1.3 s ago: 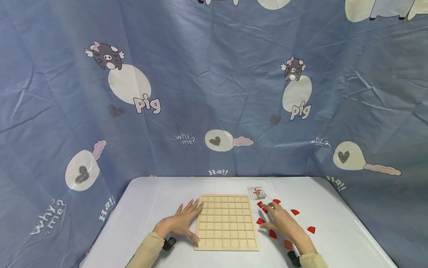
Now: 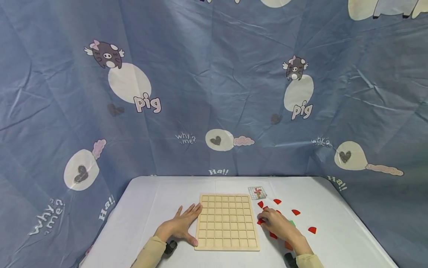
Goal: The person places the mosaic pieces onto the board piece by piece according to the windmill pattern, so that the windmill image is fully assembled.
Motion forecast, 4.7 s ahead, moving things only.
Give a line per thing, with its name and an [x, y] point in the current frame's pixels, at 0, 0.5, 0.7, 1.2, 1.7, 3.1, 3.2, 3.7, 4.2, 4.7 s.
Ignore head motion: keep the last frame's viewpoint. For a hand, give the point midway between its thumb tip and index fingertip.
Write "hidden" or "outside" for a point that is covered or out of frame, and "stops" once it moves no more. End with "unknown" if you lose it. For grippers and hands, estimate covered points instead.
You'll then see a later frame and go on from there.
red quarter-circle mosaic piece: [260, 222] [260, 221] [262, 220] [262, 221] [262, 222] [260, 221] [260, 220] [251, 208] [238, 200] [229, 203]
right hand: [255, 223] [254, 222] [255, 221] [254, 221] [257, 222] [256, 221] [256, 219] [248, 208] [234, 201] [225, 202]

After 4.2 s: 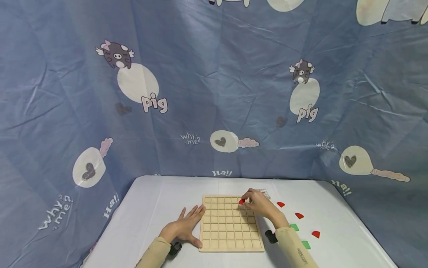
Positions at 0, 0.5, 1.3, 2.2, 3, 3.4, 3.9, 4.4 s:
red quarter-circle mosaic piece: [241, 202] [233, 204] [229, 206] stops
right hand: [238, 202] [229, 203] [224, 205] [224, 206] [225, 206] [225, 205] [226, 205] [233, 201]

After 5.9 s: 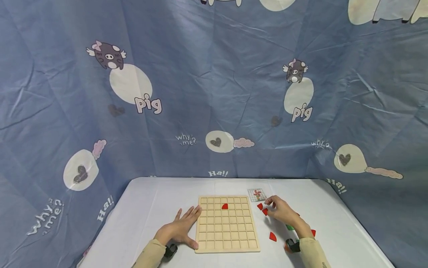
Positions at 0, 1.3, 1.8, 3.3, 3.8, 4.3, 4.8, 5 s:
red quarter-circle mosaic piece: [265, 211] [265, 214] hidden [266, 214] [255, 208] [239, 206] [228, 209] [225, 210]
right hand: [262, 208] [261, 214] [261, 214] [262, 215] [250, 210] [234, 207] [222, 210] [220, 212]

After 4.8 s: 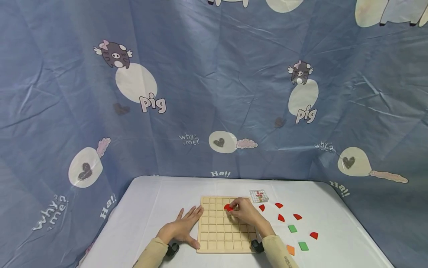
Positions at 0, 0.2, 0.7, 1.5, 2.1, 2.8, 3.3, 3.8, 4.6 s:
right hand: [225, 210] [223, 212] [222, 213] [223, 212] [223, 212] [233, 206] [252, 205] [258, 208] [258, 210]

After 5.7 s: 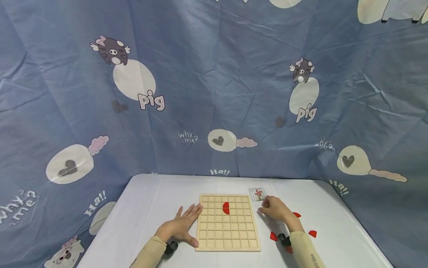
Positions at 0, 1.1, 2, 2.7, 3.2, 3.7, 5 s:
red quarter-circle mosaic piece: hidden [265, 207] [264, 209] [264, 210] [259, 209] [245, 208] [233, 211]
right hand: [257, 209] [260, 210] [261, 208] [261, 211] [256, 209] [241, 209] [228, 211]

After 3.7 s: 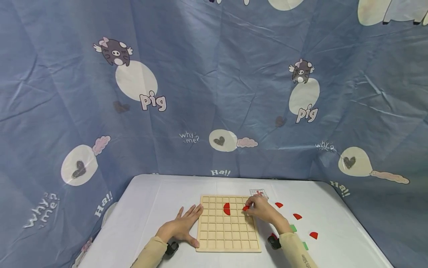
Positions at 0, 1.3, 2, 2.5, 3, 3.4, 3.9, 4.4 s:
red quarter-circle mosaic piece: [245, 208] [234, 211] stops
right hand: [241, 209] [229, 211] [229, 212] [231, 211] [245, 208] [264, 210] [275, 215] [274, 217]

